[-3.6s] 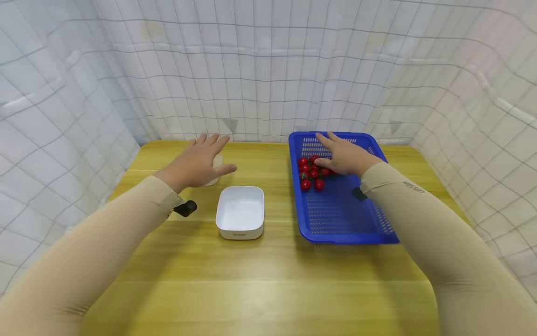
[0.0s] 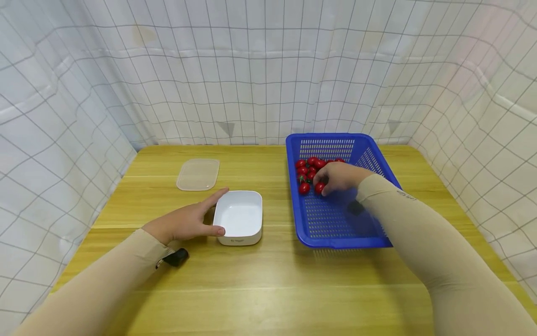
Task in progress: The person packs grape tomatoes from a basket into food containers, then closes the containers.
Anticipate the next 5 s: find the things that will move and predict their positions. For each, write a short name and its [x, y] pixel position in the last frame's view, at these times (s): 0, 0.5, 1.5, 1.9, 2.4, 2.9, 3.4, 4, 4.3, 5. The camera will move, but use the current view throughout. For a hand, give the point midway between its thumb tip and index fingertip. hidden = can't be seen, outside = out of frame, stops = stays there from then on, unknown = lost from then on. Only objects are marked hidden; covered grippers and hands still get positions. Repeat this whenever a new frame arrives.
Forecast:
red grape tomato: [320, 189] [320, 173] [257, 177] [245, 185] [238, 187] [225, 221] stops
right hand: [311, 190] [309, 176] [246, 184] [234, 191] [228, 194] [224, 186] [266, 158] [298, 181] [298, 188] [295, 193]

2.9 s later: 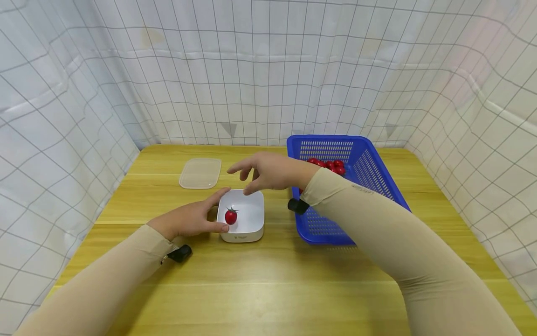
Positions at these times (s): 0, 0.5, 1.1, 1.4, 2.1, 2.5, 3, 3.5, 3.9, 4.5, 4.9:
red grape tomato: [304, 188] [304, 188] [304, 188] [304, 188] [304, 190] [304, 192] [304, 189] [308, 179] [306, 164] [283, 166] [264, 172]
right hand: [228, 184] [269, 158] [298, 180] [298, 187] [295, 192] [295, 194] [296, 193] [299, 183] [294, 171] [273, 169] [254, 178]

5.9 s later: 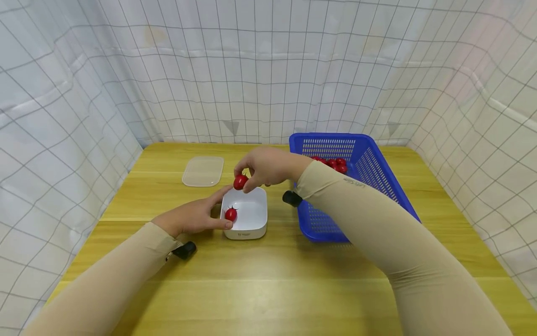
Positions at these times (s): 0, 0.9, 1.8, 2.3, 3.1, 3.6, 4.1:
red grape tomato: [241, 182] [234, 201] [243, 213] stops
right hand: [233, 187] [224, 191] [273, 144] [302, 148] [313, 171] [311, 176] [311, 176]

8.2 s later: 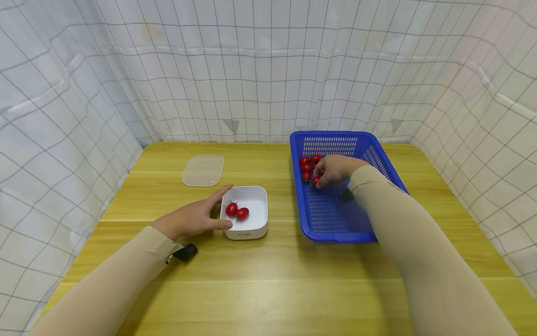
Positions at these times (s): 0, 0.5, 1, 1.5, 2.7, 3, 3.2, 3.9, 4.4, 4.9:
red grape tomato: [316, 181] [317, 180] [316, 180] [316, 180] [319, 178] [320, 175] [321, 172] [316, 164] [308, 168] [304, 167]
right hand: [309, 185] [309, 185] [309, 185] [309, 186] [311, 184] [312, 180] [313, 178] [305, 169] [298, 173] [294, 174]

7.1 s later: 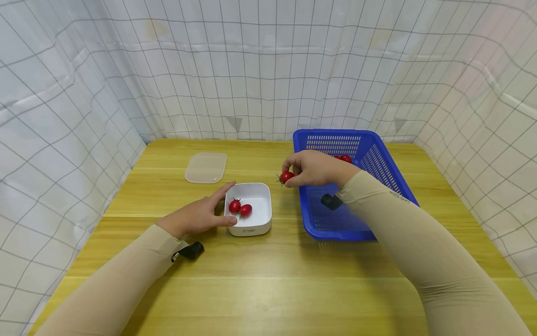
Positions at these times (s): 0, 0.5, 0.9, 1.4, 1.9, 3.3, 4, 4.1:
red grape tomato: [287, 177] [287, 177] [285, 178] [279, 178] [261, 183] [264, 214] stops
right hand: [277, 183] [277, 183] [276, 183] [270, 184] [252, 189] [291, 149] [300, 179] [301, 181]

